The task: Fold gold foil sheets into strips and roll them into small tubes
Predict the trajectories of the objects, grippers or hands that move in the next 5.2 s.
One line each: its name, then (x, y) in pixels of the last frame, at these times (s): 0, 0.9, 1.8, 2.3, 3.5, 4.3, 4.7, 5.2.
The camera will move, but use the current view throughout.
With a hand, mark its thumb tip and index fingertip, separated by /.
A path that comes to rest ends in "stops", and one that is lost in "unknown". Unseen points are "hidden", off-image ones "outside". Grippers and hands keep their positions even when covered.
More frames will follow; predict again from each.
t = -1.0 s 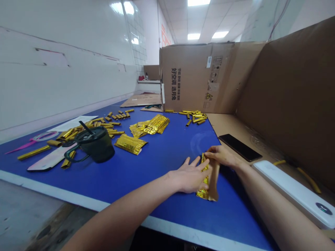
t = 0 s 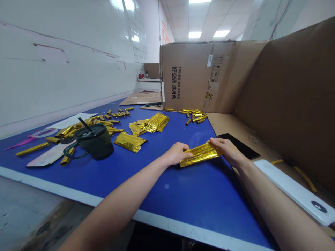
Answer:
gold foil sheet with brown backing: (200, 153) (194, 148) (188, 158) (190, 153) (191, 156) (194, 157) (194, 161) (193, 162)
left hand: (193, 155)/(189, 157) (186, 142)/(182, 146) (191, 150)/(190, 153) (188, 148)/(185, 151) (185, 149)/(184, 151) (186, 155)/(186, 157) (189, 165)/(189, 155) (187, 163)/(191, 163)
right hand: (210, 140)/(208, 144) (206, 142)/(207, 149) (197, 151)/(200, 157) (200, 148)/(200, 153) (201, 151)/(202, 156) (205, 153)/(205, 150) (201, 157)/(199, 158) (200, 161)/(198, 164)

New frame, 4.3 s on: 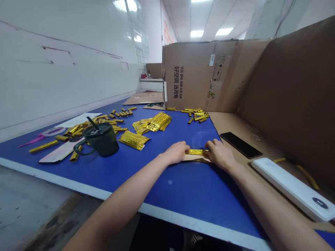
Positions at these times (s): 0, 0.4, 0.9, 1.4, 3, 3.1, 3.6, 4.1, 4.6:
gold foil sheet with brown backing: (196, 155) (196, 159) (195, 160) (195, 161) (195, 156) (195, 156) (197, 156) (202, 161) (203, 161)
left hand: (188, 153)/(189, 155) (191, 162)/(191, 153) (189, 161)/(193, 161) (189, 160)/(196, 156) unknown
right hand: (207, 151)/(207, 148) (203, 154)/(201, 156) (202, 159)/(200, 161) (202, 161)/(199, 162) (200, 156)/(202, 162) (200, 158)/(201, 161) (203, 157)/(201, 153) (205, 154)/(205, 146) (205, 154)/(206, 144)

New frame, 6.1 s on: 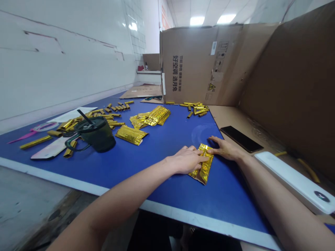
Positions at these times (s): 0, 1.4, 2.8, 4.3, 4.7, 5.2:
left hand: (202, 167)/(210, 161) (204, 177)/(199, 176) (202, 176)/(211, 175) (205, 177)/(212, 173) stops

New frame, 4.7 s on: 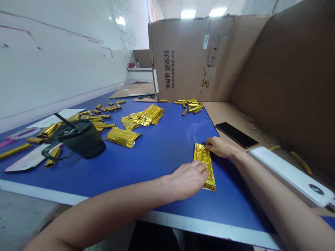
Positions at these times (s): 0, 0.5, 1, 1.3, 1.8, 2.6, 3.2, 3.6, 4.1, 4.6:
gold foil sheet with brown backing: (205, 166) (204, 166) (204, 165) (204, 166) (204, 166) (199, 164) (199, 165) (199, 164) (199, 164) (195, 164)
left hand: (202, 178)/(208, 174) (201, 177)/(207, 174) (204, 180)/(207, 174) (205, 178)/(204, 176) (204, 177)/(204, 175) (200, 172)/(202, 169) (199, 172)/(198, 172) (197, 172)/(200, 171) (206, 187)/(203, 170) (206, 198)/(199, 175)
right hand: (206, 146)/(207, 150) (204, 147)/(207, 149) (205, 146)/(208, 149) (205, 147)/(208, 149) (203, 146)/(207, 144) (203, 162)/(202, 142) (202, 175)/(194, 147) (201, 155)/(192, 146) (197, 161)/(188, 154) (200, 157)/(194, 155)

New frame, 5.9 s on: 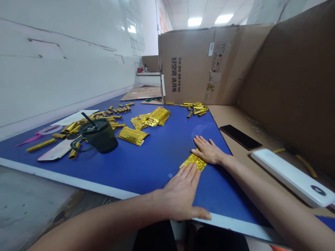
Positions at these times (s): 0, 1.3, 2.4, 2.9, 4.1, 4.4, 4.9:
gold foil sheet with brown backing: (193, 164) (196, 163) (198, 168) (199, 166) (202, 163) stops
left hand: (213, 220)/(201, 170) (224, 224)/(209, 173) (206, 212)/(205, 178) (211, 222)/(205, 180) (223, 216)/(211, 180) unknown

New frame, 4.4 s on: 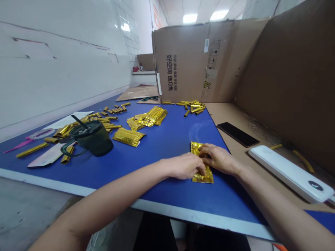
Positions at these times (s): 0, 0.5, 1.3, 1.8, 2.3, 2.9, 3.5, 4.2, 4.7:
gold foil sheet with brown backing: (202, 162) (202, 163) (193, 155) (193, 155) (192, 155) (193, 155) (193, 156) (192, 151) (194, 153)
right hand: (202, 158)/(199, 158) (208, 180)/(199, 152) (204, 175)/(198, 169) (198, 170)/(195, 173) (197, 179)/(197, 181) (197, 181)/(197, 181) (208, 173)/(201, 169) (203, 162)/(203, 163) (202, 159)/(204, 163)

